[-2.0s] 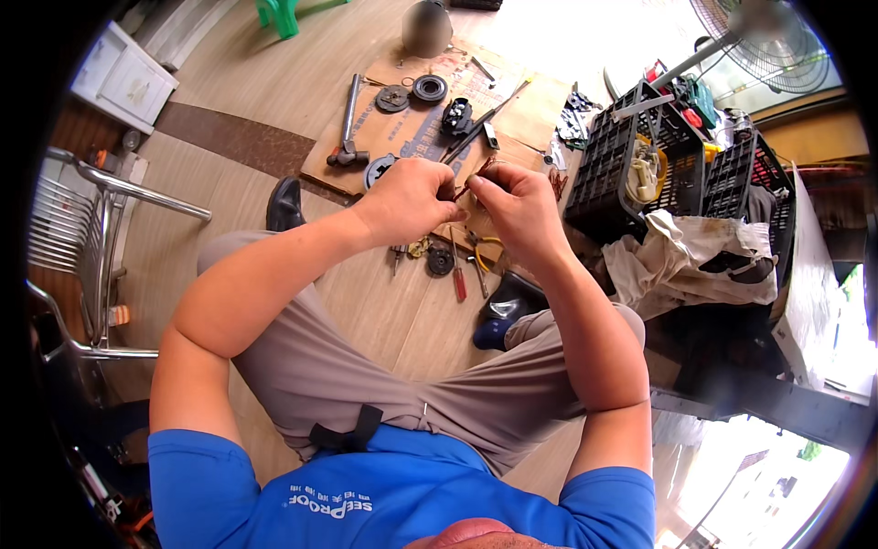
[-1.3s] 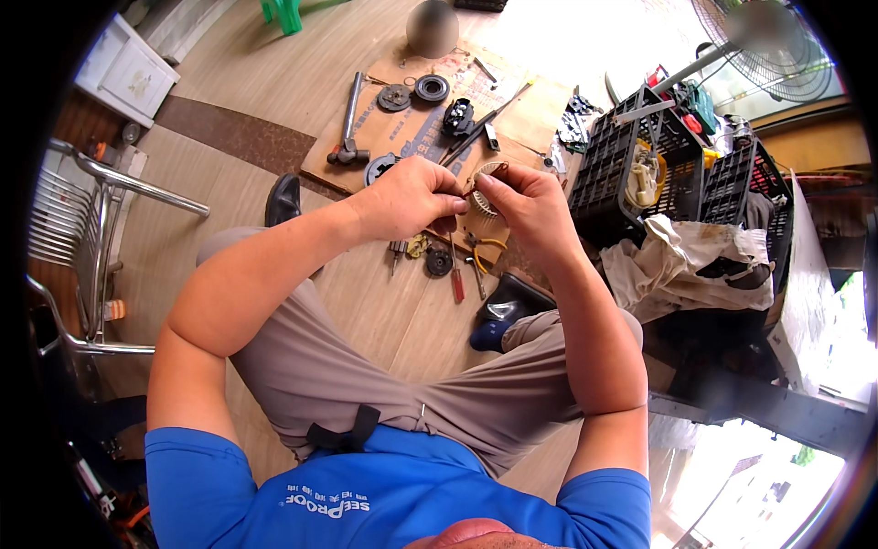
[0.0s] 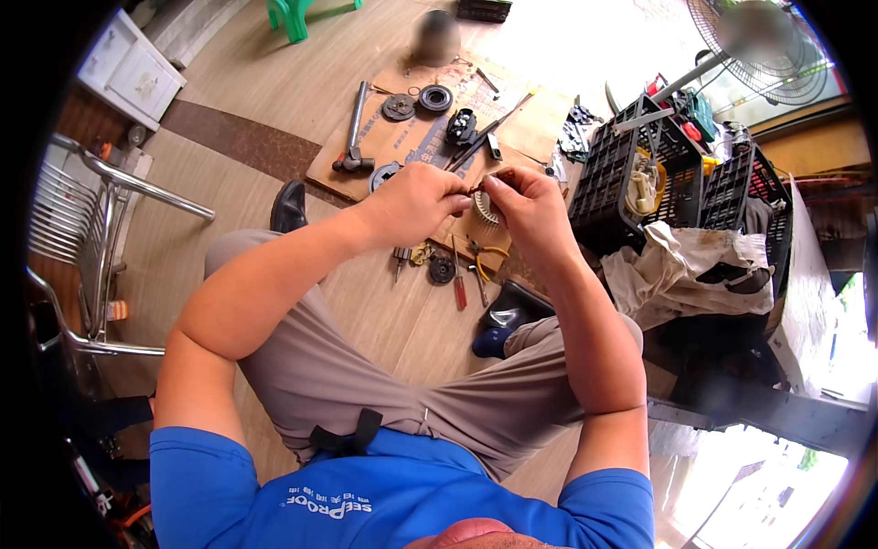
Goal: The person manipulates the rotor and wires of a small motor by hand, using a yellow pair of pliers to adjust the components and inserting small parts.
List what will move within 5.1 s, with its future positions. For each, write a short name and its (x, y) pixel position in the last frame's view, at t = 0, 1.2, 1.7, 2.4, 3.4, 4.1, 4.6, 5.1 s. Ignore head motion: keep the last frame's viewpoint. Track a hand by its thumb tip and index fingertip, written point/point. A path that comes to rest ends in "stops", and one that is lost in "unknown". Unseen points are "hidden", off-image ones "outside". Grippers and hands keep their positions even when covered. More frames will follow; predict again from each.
left hand: (463, 198)/(458, 196) (461, 208)/(464, 210) (460, 205)/(449, 200) (462, 206)/(456, 203) (451, 192)/(447, 191) (452, 191)/(453, 184) (452, 202)/(451, 200) (460, 211)/(457, 218)
right hand: (487, 177)/(481, 186) (483, 187)/(478, 190) (477, 186)/(476, 190) (483, 185)/(481, 186) (485, 182)/(487, 187) (489, 182)/(493, 188) (494, 182)/(489, 187) (501, 188)/(505, 188)

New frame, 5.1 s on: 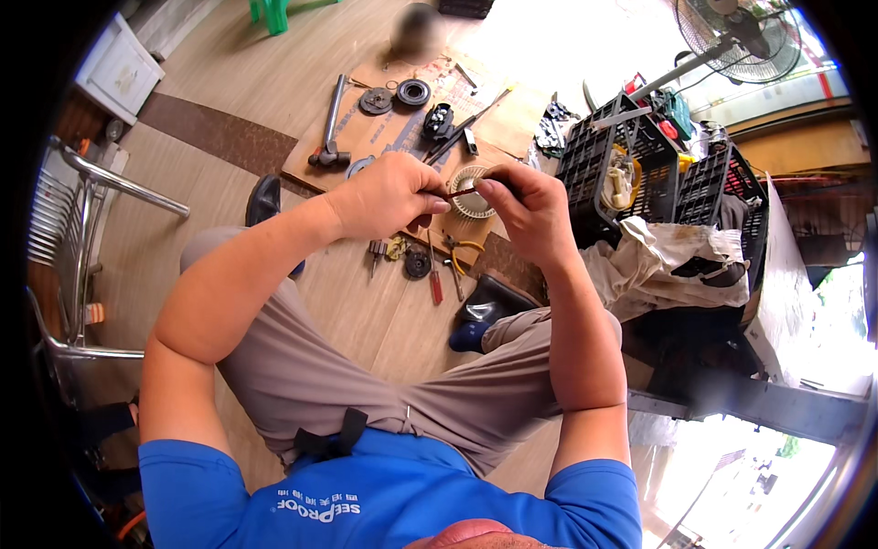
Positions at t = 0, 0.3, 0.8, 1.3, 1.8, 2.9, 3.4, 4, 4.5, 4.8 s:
twisted copper wire bundle: (462, 192) (465, 193) (461, 178) (464, 171) (467, 163) (528, 239) (531, 213) hidden hidden hidden
left hand: (441, 206)/(437, 213) (438, 200)/(437, 192) (426, 190)/(428, 180) (427, 175)/(433, 166) (427, 178)/(428, 155) (385, 205)/(377, 189) (376, 206)/(372, 188) (380, 184)/(375, 168) (391, 200)/(383, 187) (376, 197)/(376, 190)
right hand: (482, 183)/(486, 183) (482, 187)/(490, 192) (487, 175)/(486, 179) (496, 164)/(490, 168) (499, 165)/(494, 169) (530, 235)/(527, 238) (537, 210)/(532, 215) (490, 231)/(492, 237) (412, 277)/(421, 276) (379, 258)/(398, 249)

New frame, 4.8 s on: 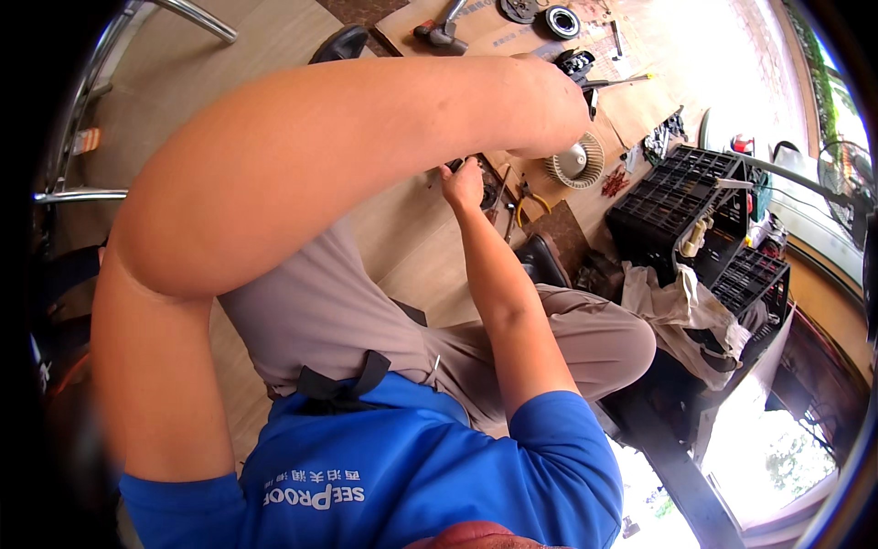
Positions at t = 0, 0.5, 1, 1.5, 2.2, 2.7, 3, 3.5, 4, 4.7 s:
small motor rotor: (450, 165) (461, 154) (629, 124) (663, 151) (669, 138) (693, 160) (695, 193) stops
yellow-handled pliers: (525, 198) (525, 198) (527, 196) (528, 195) (560, 184) (693, 187) (652, 182) (652, 187) (670, 187) (678, 222)
left hand: (525, 138)/(524, 127) (531, 137)/(529, 113) (611, 143)/(602, 102) (615, 124)/(628, 100) (627, 69)/(635, 95) (646, 86)/(657, 109) (647, 115)/(659, 139) (650, 116)/(650, 133) (631, 136)/(652, 123) (657, 116)/(645, 145)
right hand: (443, 166)/(467, 165) (450, 159)/(468, 154) (584, 118)/(605, 110) (535, 187)/(540, 188) (558, 185)/(567, 177) (658, 162)/(664, 156) (616, 150)/(622, 143) (609, 154)/(598, 133) (633, 160)/(628, 140) (653, 174)/(614, 148)

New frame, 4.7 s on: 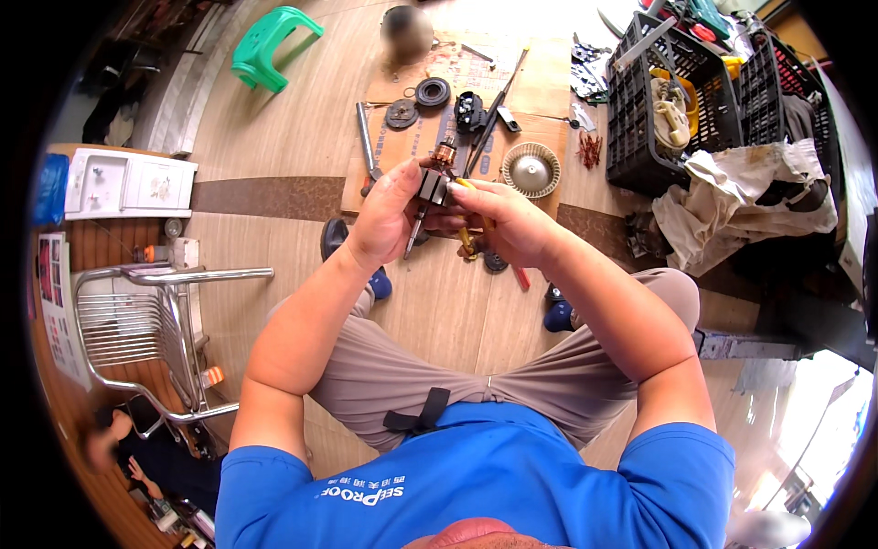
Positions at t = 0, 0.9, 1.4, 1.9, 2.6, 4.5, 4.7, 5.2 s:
small motor rotor: (434, 187) (412, 178) (423, 179) (422, 184) (417, 187) (394, 204) (416, 206) (439, 210)
yellow-handled pliers: (465, 206) (457, 166) (459, 160) (446, 163) (433, 167) (518, 236) (518, 255) (518, 255)
left hand: (408, 160)/(448, 166) (381, 154)/(424, 177) (390, 156)/(434, 172) (384, 163)/(437, 175) (379, 168)/(433, 183) (366, 195)/(391, 180) (410, 217)/(421, 183) (456, 233)/(446, 189)
right hand: (454, 184)/(435, 194) (481, 189)/(462, 155) (485, 188)/(465, 150) (483, 191)/(461, 151) (480, 187)/(457, 154) (521, 228)/(538, 211) (489, 181)/(493, 179) (459, 212)/(455, 201)

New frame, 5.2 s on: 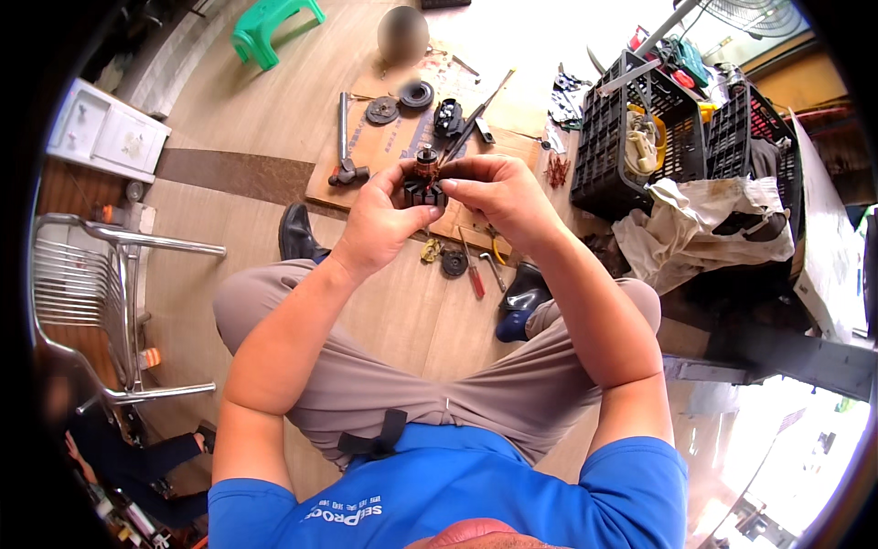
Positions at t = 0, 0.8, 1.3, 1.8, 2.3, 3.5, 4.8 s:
small motor rotor: (424, 185) (424, 180) (399, 170) (378, 162) (388, 169) (406, 183) (416, 192)
left hand: (437, 209)/(433, 167) (438, 207)/(418, 163) (399, 170)/(399, 152) (346, 153)/(391, 151) (353, 155)/(401, 155) (374, 162)/(425, 180) (394, 172)/(431, 183)
right hand: (446, 186)/(441, 179) (448, 194)/(446, 195) (448, 228)/(451, 215) (451, 224)/(449, 214) (436, 195)/(423, 204) (447, 195)/(443, 206) (441, 190)/(438, 218)

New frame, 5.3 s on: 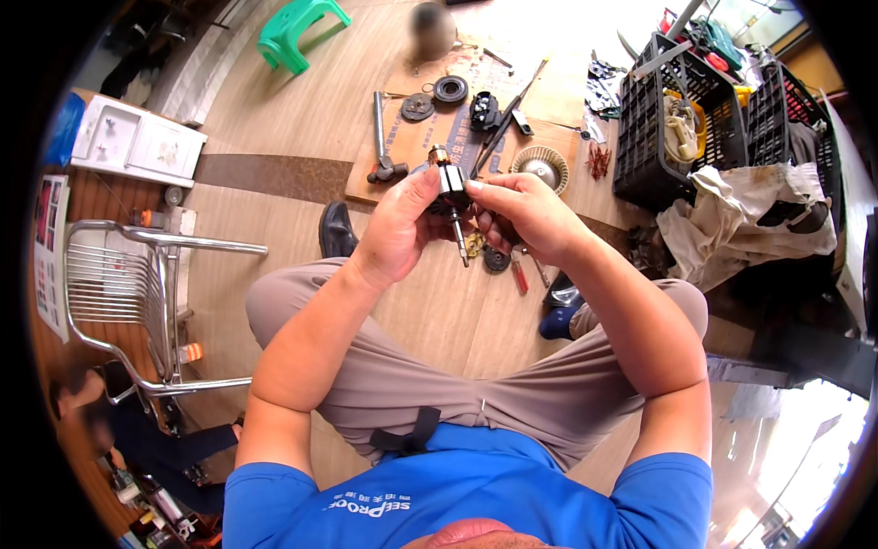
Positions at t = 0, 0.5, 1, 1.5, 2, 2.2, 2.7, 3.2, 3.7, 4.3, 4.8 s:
small motor rotor: (449, 187) (451, 191) (450, 187) (446, 185) (457, 201) (463, 212) (466, 209) (418, 166) (380, 146) (417, 164) (452, 188)
left hand: (426, 165)/(464, 183) (432, 174)/(464, 190) (429, 166)/(468, 191) (414, 160)/(457, 184) (422, 171)/(468, 194) (442, 184)/(476, 206) (454, 204)/(473, 187) (388, 154)/(430, 165) (349, 145)/(394, 145) (381, 154)/(428, 166) (419, 169)/(466, 191)
right hand: (470, 187)/(472, 211) (467, 191)/(471, 217) (468, 187)/(475, 220) (466, 214)/(474, 221) (485, 202)/(484, 203) (485, 207)/(480, 207) (506, 198)/(503, 192) (522, 211)/(527, 197) (545, 191)/(552, 185) (485, 230)/(526, 234) (481, 201)/(474, 200)

